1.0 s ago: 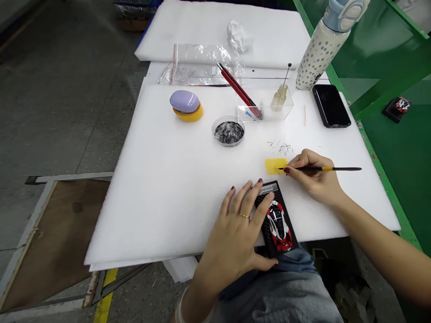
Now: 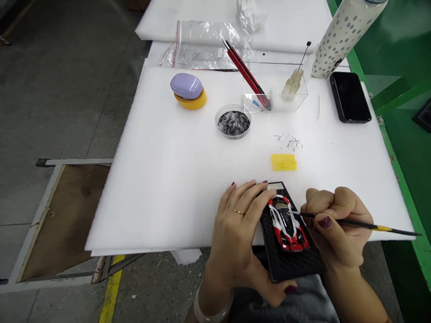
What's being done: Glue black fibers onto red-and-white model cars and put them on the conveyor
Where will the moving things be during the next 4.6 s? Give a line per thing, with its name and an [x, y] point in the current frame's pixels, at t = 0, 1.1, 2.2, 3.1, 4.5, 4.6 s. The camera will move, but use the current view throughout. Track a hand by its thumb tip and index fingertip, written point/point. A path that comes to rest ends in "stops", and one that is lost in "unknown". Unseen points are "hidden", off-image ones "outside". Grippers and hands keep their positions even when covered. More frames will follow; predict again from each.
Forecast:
black tweezers with yellow band: [358, 224] [353, 225] [352, 226] [422, 267] outside outside
red-and-white model car on black base: [290, 230] [291, 231] [292, 232] [306, 221] outside outside
red-and-white model car on black base: [425, 117] [425, 117] [425, 117] [425, 117] outside outside
left hand: [308, 290]/[276, 193] [315, 295]/[277, 192] [306, 291]/[277, 192] [346, 268]/[301, 202] [242, 192]/[238, 171] [245, 193]/[239, 168]
right hand: [317, 215]/[328, 224] [314, 219]/[328, 227] [313, 219]/[327, 227] [377, 227]/[361, 234] unknown

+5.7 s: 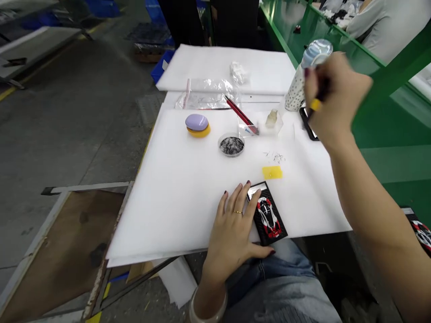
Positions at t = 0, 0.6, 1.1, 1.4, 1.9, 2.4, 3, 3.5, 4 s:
black tweezers with yellow band: [317, 100] [319, 203] [345, 143] [300, 108] [295, 129] [283, 133] [286, 136] [299, 144] [297, 160]
glue needle with black knob: hidden [285, 206] [282, 140] [281, 103] [272, 105] stops
left hand: [273, 252]/[260, 192] [272, 244]/[259, 193] [272, 249]/[259, 194] [273, 247]/[259, 193] [274, 246]/[259, 193] [276, 245]/[258, 193] [274, 244]/[258, 193] stops
right hand: [305, 84]/[314, 100] [295, 182]/[305, 198] [323, 119]/[324, 139] [283, 88]/[291, 100] [271, 141]/[275, 143] [266, 144]/[275, 145] [268, 145]/[276, 147] [272, 151]/[284, 153] [273, 175]/[283, 171]

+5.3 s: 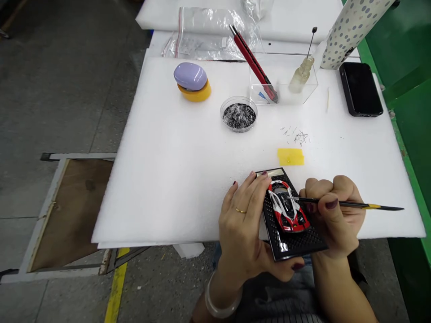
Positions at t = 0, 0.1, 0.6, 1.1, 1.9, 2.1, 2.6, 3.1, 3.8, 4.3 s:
black tweezers with yellow band: [349, 205] [349, 205] [349, 205] [350, 205] [351, 206] [350, 206] [420, 222] [387, 219] outside outside
red-and-white model car on black base: [288, 212] [288, 212] [287, 212] [288, 212] [290, 212] [290, 213] [309, 218] [356, 222] outside outside
left hand: [309, 270]/[271, 179] [309, 269]/[271, 179] [311, 271]/[272, 179] [304, 268]/[271, 179] [303, 269]/[270, 179] [302, 264]/[270, 179] [338, 257]/[282, 187] [354, 231]/[311, 190] [292, 201]/[286, 185] [291, 209]/[285, 190]
right hand: [321, 195]/[334, 210] [320, 194]/[334, 211] [318, 194]/[333, 211] [319, 195]/[331, 211] [317, 196]/[331, 211] [317, 196]/[331, 212] [406, 201]/[368, 206] [343, 210]/[358, 211] outside [411, 197]/[410, 197]

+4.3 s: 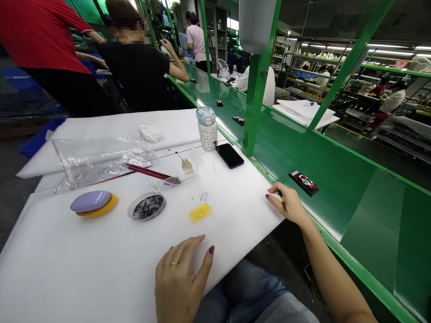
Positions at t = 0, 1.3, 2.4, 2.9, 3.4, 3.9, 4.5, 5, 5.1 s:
black tweezers with yellow band: [281, 196] [248, 161] [254, 125] [256, 152] [265, 240] [214, 173] [231, 192] [239, 219] [239, 219]
red-and-white model car on black base: [238, 120] [238, 120] [246, 124] [250, 132] [233, 231] [219, 251] stops
glue needle with black knob: [179, 156] [179, 156] [179, 156] [179, 156] [179, 156] [179, 156] [196, 193] [216, 236] [216, 236]
right hand: [268, 195]/[270, 194] [238, 159]/[240, 156] [250, 120]/[251, 120] [255, 116]/[256, 117] [229, 256]/[249, 251] [199, 167]/[200, 170] [208, 180]/[220, 187] [221, 214]/[233, 220] [222, 214]/[234, 221]

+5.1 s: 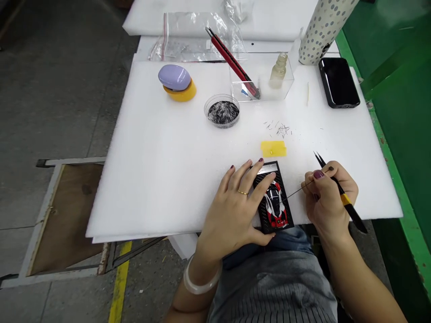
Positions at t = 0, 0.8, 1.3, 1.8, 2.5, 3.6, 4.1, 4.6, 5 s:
black tweezers with yellow band: [341, 193] [340, 46] [322, 165] [319, 97] [321, 134] [341, 169] [339, 184] [332, 184] [332, 184]
glue needle with black knob: [295, 192] [302, 36] [281, 43] stops
left hand: [276, 234]/[273, 175] [272, 239]/[273, 176] [274, 238]/[271, 177] [279, 253]/[269, 172] [282, 252]/[269, 173] [296, 241]/[266, 170] [284, 219]/[266, 171] [277, 209]/[266, 171] [277, 207]/[265, 172]
right hand: [312, 170]/[324, 188] [320, 7]/[316, 28] [300, 154]/[296, 160] [287, 117]/[294, 120] [284, 145]/[296, 148] [318, 162]/[326, 176] [305, 182]/[313, 190] stops

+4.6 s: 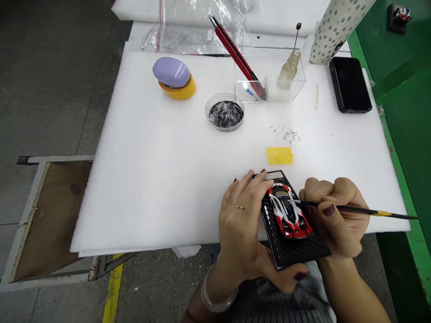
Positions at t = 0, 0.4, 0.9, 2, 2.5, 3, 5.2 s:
black tweezers with yellow band: [356, 210] [356, 210] [355, 210] [356, 210] [399, 236] [375, 242] hidden
red-and-white model car on black base: [291, 218] [291, 217] [292, 217] [292, 218] [309, 215] [322, 217] outside
left hand: [288, 232]/[274, 183] [290, 231]/[273, 184] [314, 269]/[274, 183] [316, 276]/[275, 184] [354, 259]/[302, 193] [357, 245]/[315, 199] [276, 225]/[273, 201]
right hand: [319, 203]/[327, 213] [319, 203]/[327, 212] [318, 205]/[329, 212] [321, 206]/[329, 212] [364, 209]/[349, 212] [337, 228]/[356, 231] unknown

